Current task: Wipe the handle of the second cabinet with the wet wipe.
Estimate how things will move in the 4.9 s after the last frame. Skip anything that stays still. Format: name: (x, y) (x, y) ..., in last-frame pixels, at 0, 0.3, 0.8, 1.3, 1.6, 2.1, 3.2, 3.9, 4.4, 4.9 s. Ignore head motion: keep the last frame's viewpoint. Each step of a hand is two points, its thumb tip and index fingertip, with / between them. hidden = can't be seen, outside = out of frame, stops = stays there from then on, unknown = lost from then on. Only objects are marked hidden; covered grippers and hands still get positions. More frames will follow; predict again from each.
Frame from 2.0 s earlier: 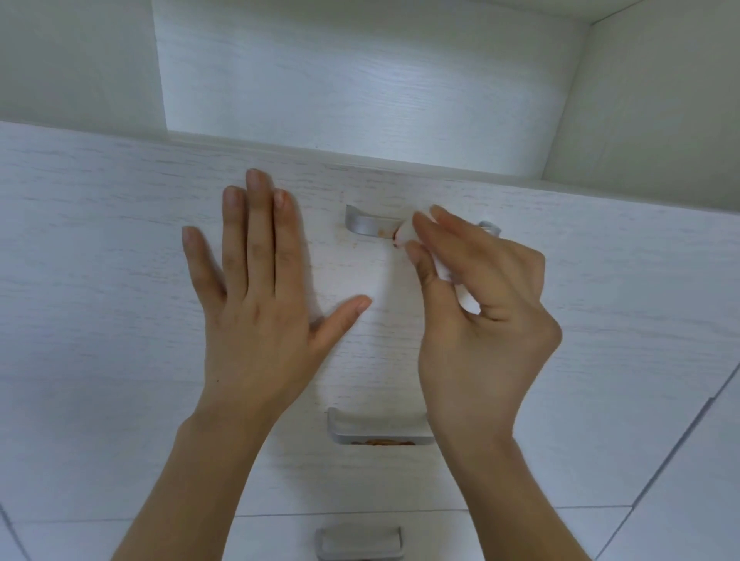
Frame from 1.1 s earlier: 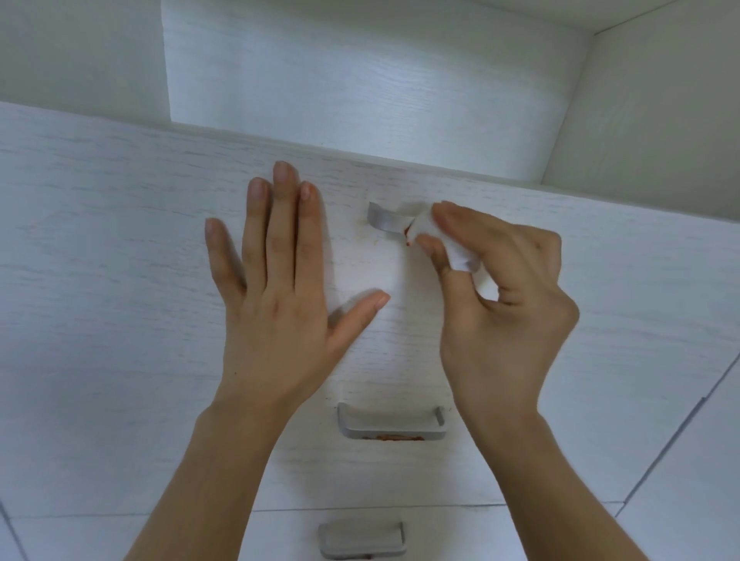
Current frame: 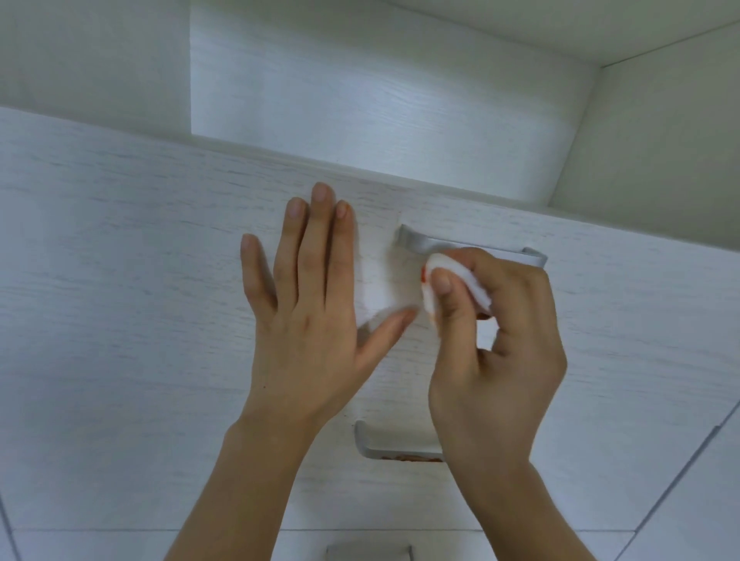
white wet wipe: (454, 283) (454, 263) (442, 274) (453, 242) (466, 243) (423, 245) (524, 259) (482, 448) (460, 481) (469, 459)
left hand: (409, 289)/(333, 199) (407, 290)/(332, 200) (402, 284)/(330, 201) (408, 288)/(331, 201) (407, 287)/(333, 200) (397, 280)/(329, 199) (407, 309)/(339, 217) (361, 461)/(330, 401) (354, 454)/(327, 401) (353, 450)/(327, 398)
right hand: (447, 269)/(442, 253) (450, 242)/(454, 225) (454, 261)/(456, 239) (444, 236)/(460, 215) (447, 235)/(469, 211) (412, 241)/(424, 213) (536, 257)/(548, 239) (487, 446)/(488, 428) (462, 472)/(458, 457) (466, 453)/(472, 441)

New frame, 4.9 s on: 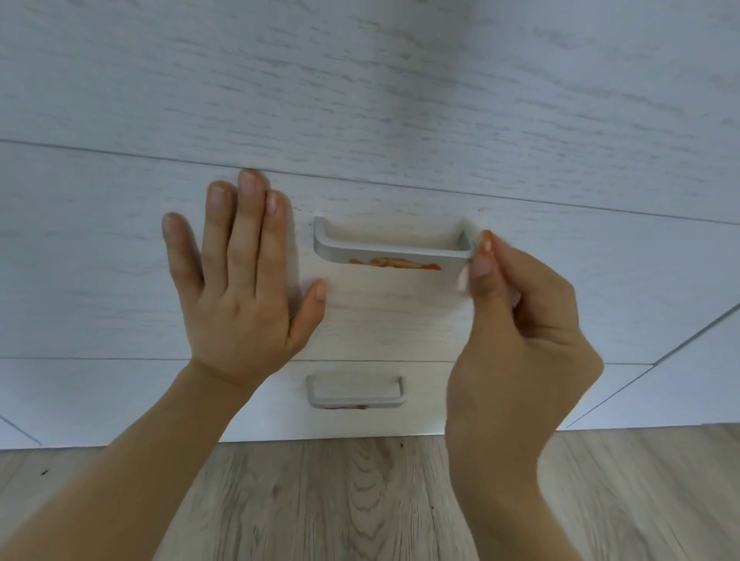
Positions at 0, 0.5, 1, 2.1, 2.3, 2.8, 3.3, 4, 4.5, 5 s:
white wet wipe: (480, 264) (474, 271) (441, 271) (430, 269) (431, 272) (406, 268) (412, 256) (388, 263) (380, 257) (381, 249)
left hand: (319, 267)/(264, 180) (318, 263)/(262, 174) (315, 259)/(256, 174) (352, 298)/(295, 235) (351, 297)/(280, 233) (353, 295)/(287, 233) (355, 296)/(285, 231) (355, 300)/(289, 238) (354, 302)/(287, 239) (355, 306)/(286, 241)
right hand: (476, 257)/(488, 238) (450, 264)/(490, 243) (437, 266)/(449, 249) (422, 258)/(435, 247) (422, 261)/(439, 254) (394, 260)/(418, 252) (399, 243)/(413, 220) (377, 256)/(385, 236) (368, 256)/(382, 231) (364, 246)/(373, 215)

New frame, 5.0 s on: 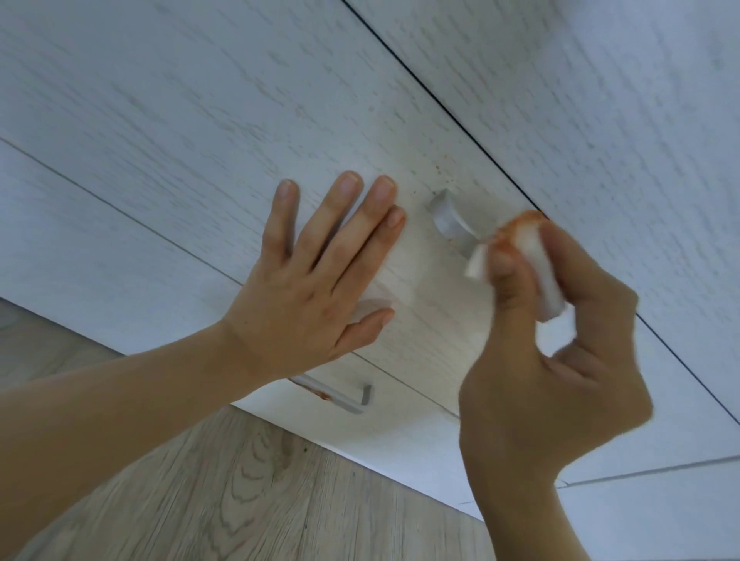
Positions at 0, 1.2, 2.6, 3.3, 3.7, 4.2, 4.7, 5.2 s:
white wet wipe: (520, 259) (481, 238) (557, 311) (531, 365) (385, 412) (373, 416) (366, 415) (353, 405)
left hand: (394, 296)/(391, 195) (394, 294)/(393, 200) (394, 291)/(389, 195) (360, 334)/(367, 244) (270, 390)/(281, 319) (268, 383)/(282, 319) (265, 378)/(281, 317) (262, 377)/(282, 319)
right hand: (501, 246)/(539, 223) (472, 218)/(482, 194) (532, 296)/(584, 292) (539, 365)/(536, 341) (386, 411)/(392, 394) (374, 414)/(382, 398) (351, 410)/(365, 417) (347, 397)/(356, 395)

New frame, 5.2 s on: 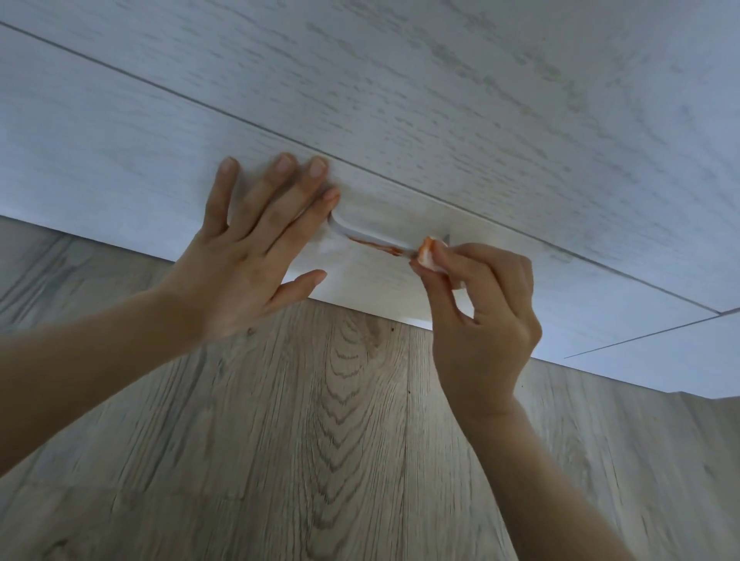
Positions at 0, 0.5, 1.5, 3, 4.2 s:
white wet wipe: (431, 257) (437, 259) (425, 266) (407, 248) (385, 236)
right hand: (421, 250)/(432, 245) (423, 257)/(441, 245) (438, 262)/(451, 238) (410, 245)/(416, 233) (385, 233)/(389, 221)

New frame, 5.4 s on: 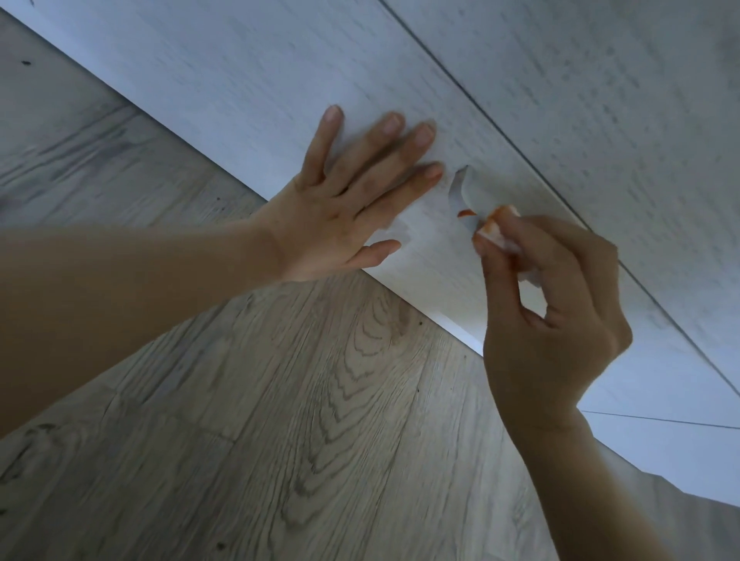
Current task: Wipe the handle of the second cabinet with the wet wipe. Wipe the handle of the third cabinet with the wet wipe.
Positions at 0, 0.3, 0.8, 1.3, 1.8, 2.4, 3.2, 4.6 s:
white wet wipe: (499, 231) (481, 214) (485, 218) (475, 222) (460, 180) (509, 257) (543, 301) hidden
left hand: (400, 223)/(428, 145) (402, 225)/(427, 146) (397, 223)/(426, 144) (395, 222)/(426, 145) (394, 225)/(425, 146) (384, 218)/(422, 148) (379, 217)/(421, 142) unknown
right hand: (495, 226)/(507, 209) (480, 204)/(493, 190) (485, 216)/(487, 211) (485, 221)/(489, 209) (456, 166)/(469, 164) (506, 236)/(511, 249) (568, 283)/(568, 271) unknown

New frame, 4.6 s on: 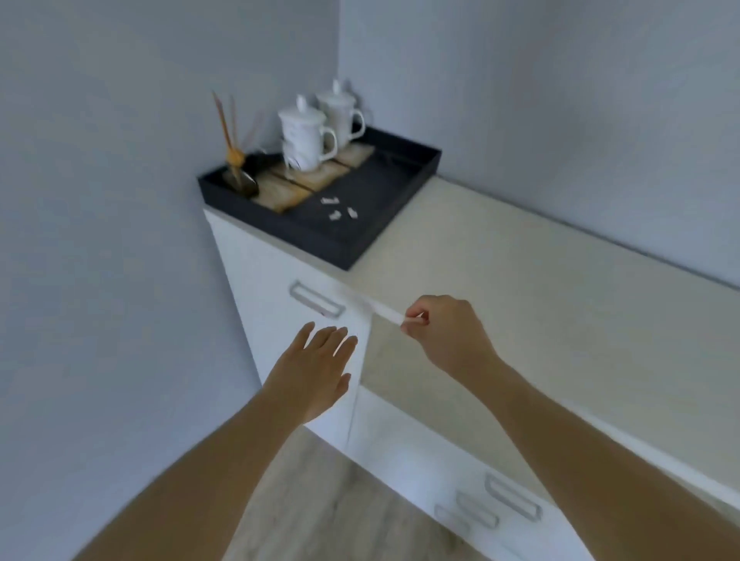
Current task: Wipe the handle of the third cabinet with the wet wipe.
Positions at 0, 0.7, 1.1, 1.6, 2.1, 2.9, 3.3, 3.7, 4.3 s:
white wet wipe: (413, 319) (336, 219) (328, 243) (322, 289) (335, 329) (336, 306) (336, 311) (324, 318) (323, 317)
left hand: (353, 364)/(356, 321) (273, 288)/(284, 247) (253, 302)/(291, 258) (274, 278)/(301, 257) (292, 282)/(300, 257) (296, 282)/(301, 256) (295, 280)/(300, 255) stops
right hand: (405, 318)/(406, 316) (335, 215)/(334, 224) (327, 238)/(323, 242) (315, 281)/(321, 282) (334, 319)/(338, 315) (342, 304)/(341, 296) (337, 314)/(344, 309) (329, 320)/(327, 310) (324, 317)/(328, 311)

